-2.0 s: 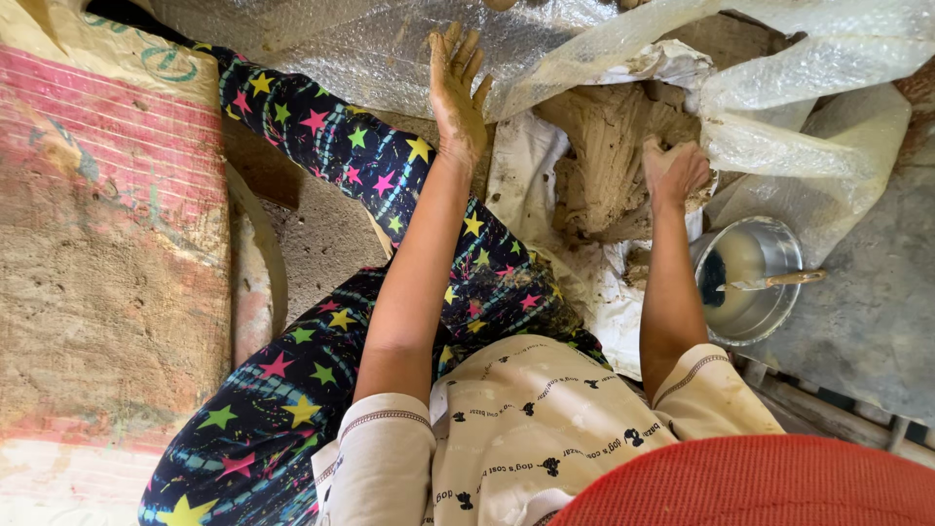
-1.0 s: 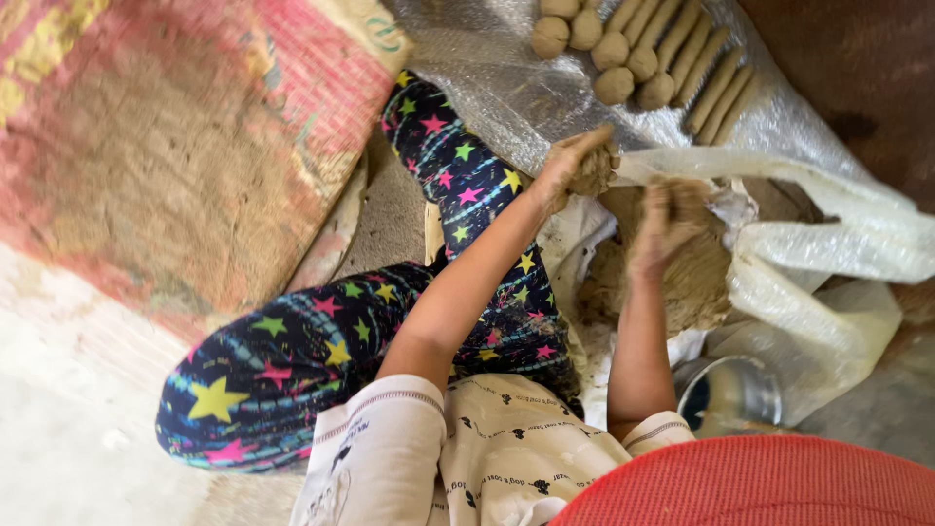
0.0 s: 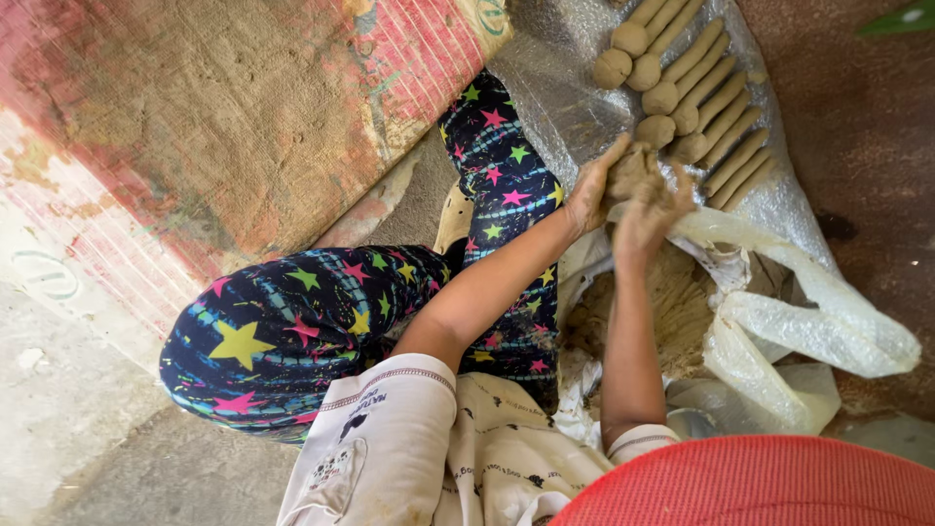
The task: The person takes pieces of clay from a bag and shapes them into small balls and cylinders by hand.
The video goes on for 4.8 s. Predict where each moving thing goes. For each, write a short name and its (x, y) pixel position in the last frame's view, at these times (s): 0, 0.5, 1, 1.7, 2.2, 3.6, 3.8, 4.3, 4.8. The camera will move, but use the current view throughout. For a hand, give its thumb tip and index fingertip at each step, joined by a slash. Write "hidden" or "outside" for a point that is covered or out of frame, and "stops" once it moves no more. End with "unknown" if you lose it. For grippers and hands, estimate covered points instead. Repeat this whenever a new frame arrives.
brown clay ball: (633, 181) (637, 191) (638, 194) (634, 198) (614, 193) (602, 191) (601, 190) (602, 199) (607, 198)
left hand: (626, 135)/(653, 151) (648, 159)/(659, 151) (639, 147)/(670, 167) (647, 155)/(669, 165) (634, 166)/(634, 176) (613, 157)/(619, 173) (613, 156)/(619, 175) (614, 168)/(620, 185) (620, 166)/(625, 187)
right hand: (654, 177)/(673, 165) (739, 164)/(736, 103) (682, 172)/(686, 163) (717, 169)/(703, 146) (672, 287)/(693, 297) (669, 294)/(690, 290) (663, 304)/(690, 297) (659, 287)/(689, 284) (707, 282)/(696, 270)

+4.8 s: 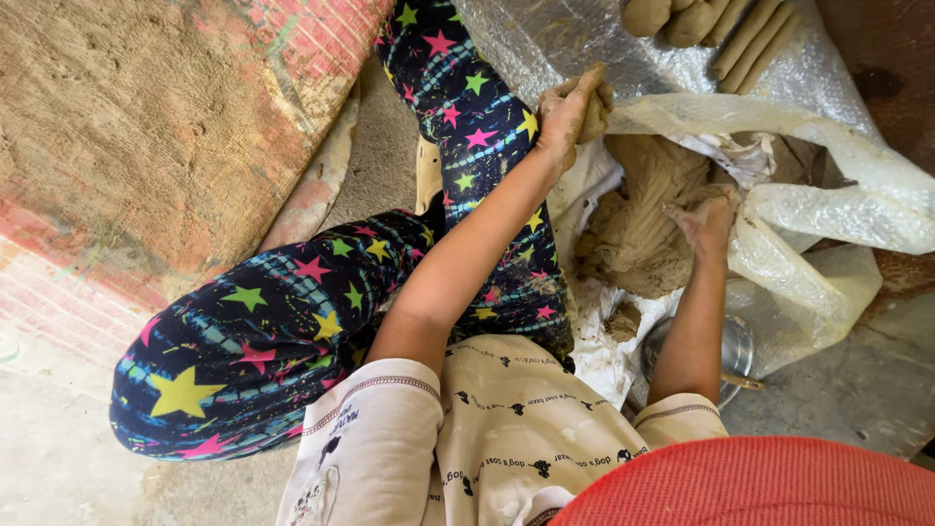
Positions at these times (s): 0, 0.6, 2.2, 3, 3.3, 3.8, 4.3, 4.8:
brown clay ball: (589, 111) (586, 107) (579, 100) (616, 120) (625, 113) (584, 100) (598, 99) (568, 110)
left hand: (598, 68)/(609, 92) (596, 64)/(606, 82) (562, 36)/(606, 61) (609, 141)/(621, 82) (574, 45)/(622, 68) (572, 39)/(613, 46) (593, 84)/(595, 46) (548, 40)/(607, 84)
right hand: (724, 180)/(712, 168) (613, 273)/(621, 269) (595, 79)/(643, 19) (670, 91)/(675, 21) (671, 78)/(679, 7) (623, 74)/(630, 29) (683, 39)/outside (571, 126)/(596, 61)

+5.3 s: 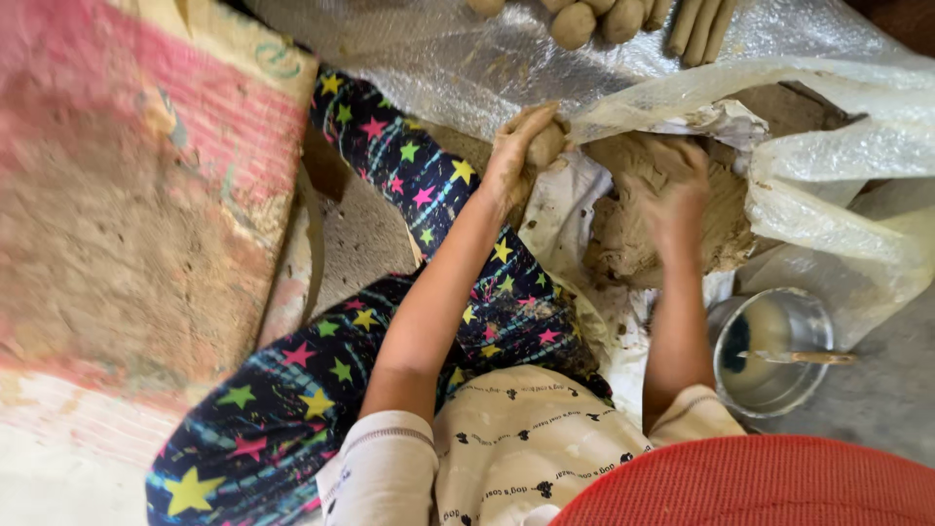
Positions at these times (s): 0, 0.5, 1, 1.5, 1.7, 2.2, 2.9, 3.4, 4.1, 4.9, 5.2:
brown clay ball: (542, 142) (533, 137) (539, 148) (462, 108) hidden hidden hidden hidden (564, 147) (541, 159) (661, 65)
left hand: (548, 110)/(558, 111) (531, 105)/(542, 110) (528, 116)/(545, 78) (421, 97)/(463, 71) (405, 119)/(459, 104) (312, 200)/(347, 152) (318, 222)/(341, 161) (272, 175)/(307, 105) (555, 90)/(585, 108) (505, 77)/(556, 57) (489, 82)/(530, 62)
right hand: (620, 179)/(647, 153) (672, 238)/(686, 245) (596, 185)/(616, 148) (404, 162)/(410, 125) (341, 200)/(337, 162) (333, 284)/(310, 265) (339, 292)/(323, 277) (308, 244)/(295, 225) (589, 140)/(615, 84) (528, 194)/(536, 153) (714, 47)/(680, 42)

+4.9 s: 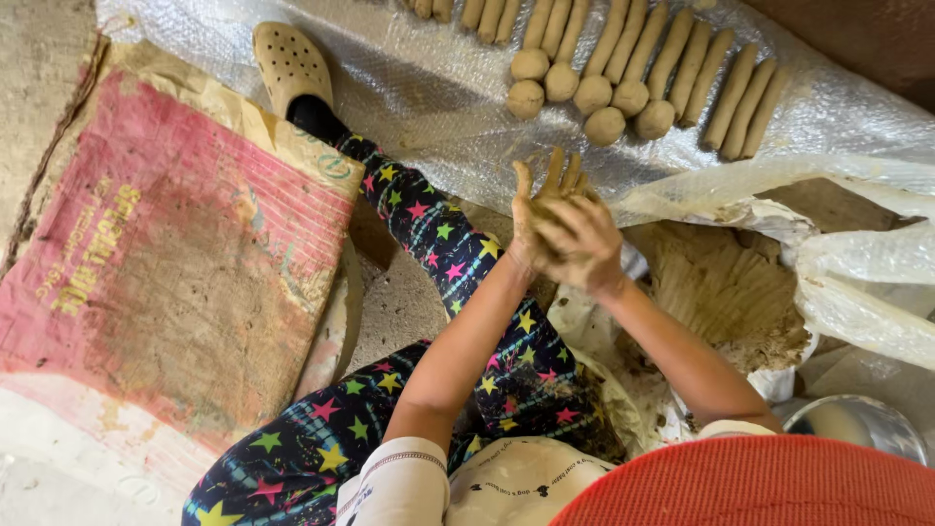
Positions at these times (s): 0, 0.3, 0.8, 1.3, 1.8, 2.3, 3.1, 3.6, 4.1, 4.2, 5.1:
brown clay ball: (552, 222) (668, 141) (690, 126) (679, 120) stops
brown clay ball: hidden hidden hidden hidden hidden hidden (667, 315) (572, 232) (592, 224) (588, 206) (564, 194)
left hand: (515, 161)/(562, 143) (504, 165)/(543, 147) (516, 158)/(557, 141) (516, 163)/(551, 146) (517, 168)/(545, 153) (518, 169)/(544, 155) (539, 167)/(561, 160) (554, 177)/(598, 184) (584, 200)/(615, 193) (578, 195)/(603, 178) (548, 177)/(563, 169)
right hand: (531, 249)/(539, 217) (710, 124)/(680, 122) (700, 108)/(715, 100) (688, 238)/(708, 234) (660, 252)/(716, 237) (670, 245)/(704, 252) (647, 326)/(678, 322) (576, 236)/(582, 212) (685, 239)/(697, 227) (681, 271)/(698, 258) (642, 295)/(657, 283)

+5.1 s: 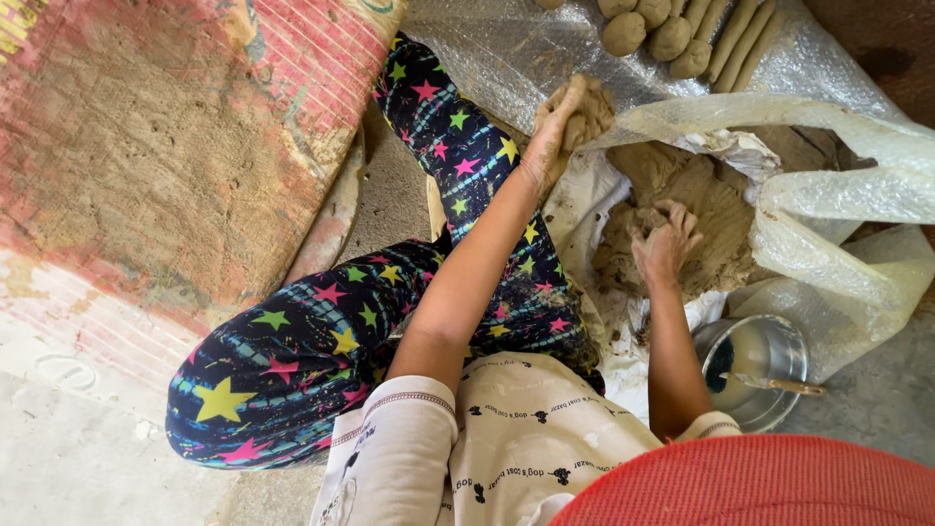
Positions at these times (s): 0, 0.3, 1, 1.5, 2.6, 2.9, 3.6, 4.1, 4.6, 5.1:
brown clay ball: (586, 114) (581, 119) (573, 141) (590, 136) (579, 123) (582, 121) (593, 137) (587, 139) (564, 145) (574, 126)
left hand: (576, 90)/(590, 85) (587, 90)/(596, 96) (563, 82)/(587, 63) (582, 92)/(598, 91) (592, 105)/(588, 93) (579, 97)/(570, 68) (575, 123)/(590, 85) (544, 87)/(597, 93) (573, 109)/(578, 105) (556, 78)/(596, 89)
right hand: (623, 235)/(639, 225) (622, 199)/(646, 178) (549, 145)/(561, 115) (568, 163)/(591, 99) (659, 154)/(714, 106) (589, 83)/(628, 12) (532, 168)/(575, 71) (579, 121)/(580, 133) (593, 89)/(622, 26) (600, 96)/(628, 48)

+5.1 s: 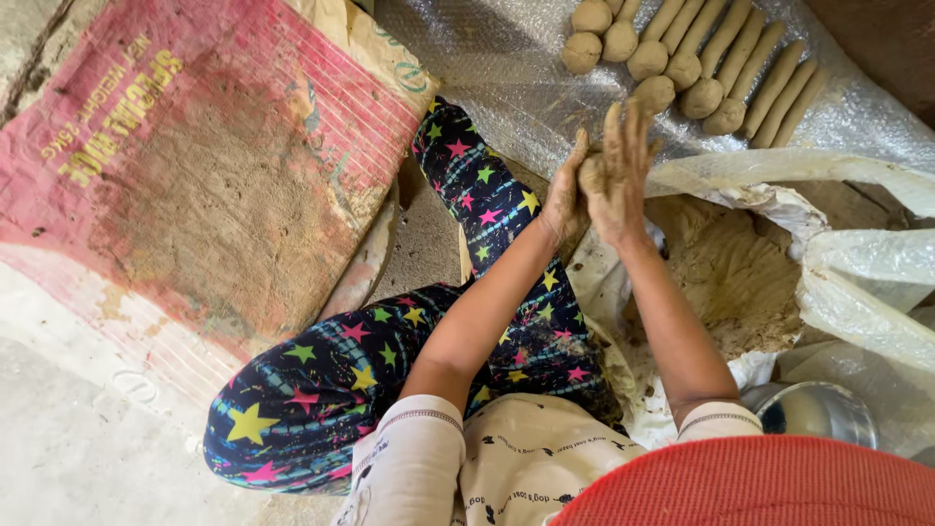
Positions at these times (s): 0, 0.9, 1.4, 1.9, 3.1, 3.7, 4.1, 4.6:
brown clay ball: (595, 175) (604, 201) (588, 182) (603, 176) (700, 130) (696, 126) (708, 126) (708, 126)
left hand: (578, 132)/(618, 141) (570, 133)/(618, 147) (572, 132)/(615, 144) (587, 136)/(600, 137) (557, 126)/(588, 116) (568, 122)/(599, 112) (567, 124)/(596, 115) (571, 125)/(603, 120)
right hand: (615, 149)/(639, 108) (639, 135)/(631, 100) (604, 171)/(596, 136) (652, 123)/(654, 73) (735, 112)/(707, 112) (703, 117)/(699, 116) (761, 139)/(788, 124) (781, 237)/(824, 231)

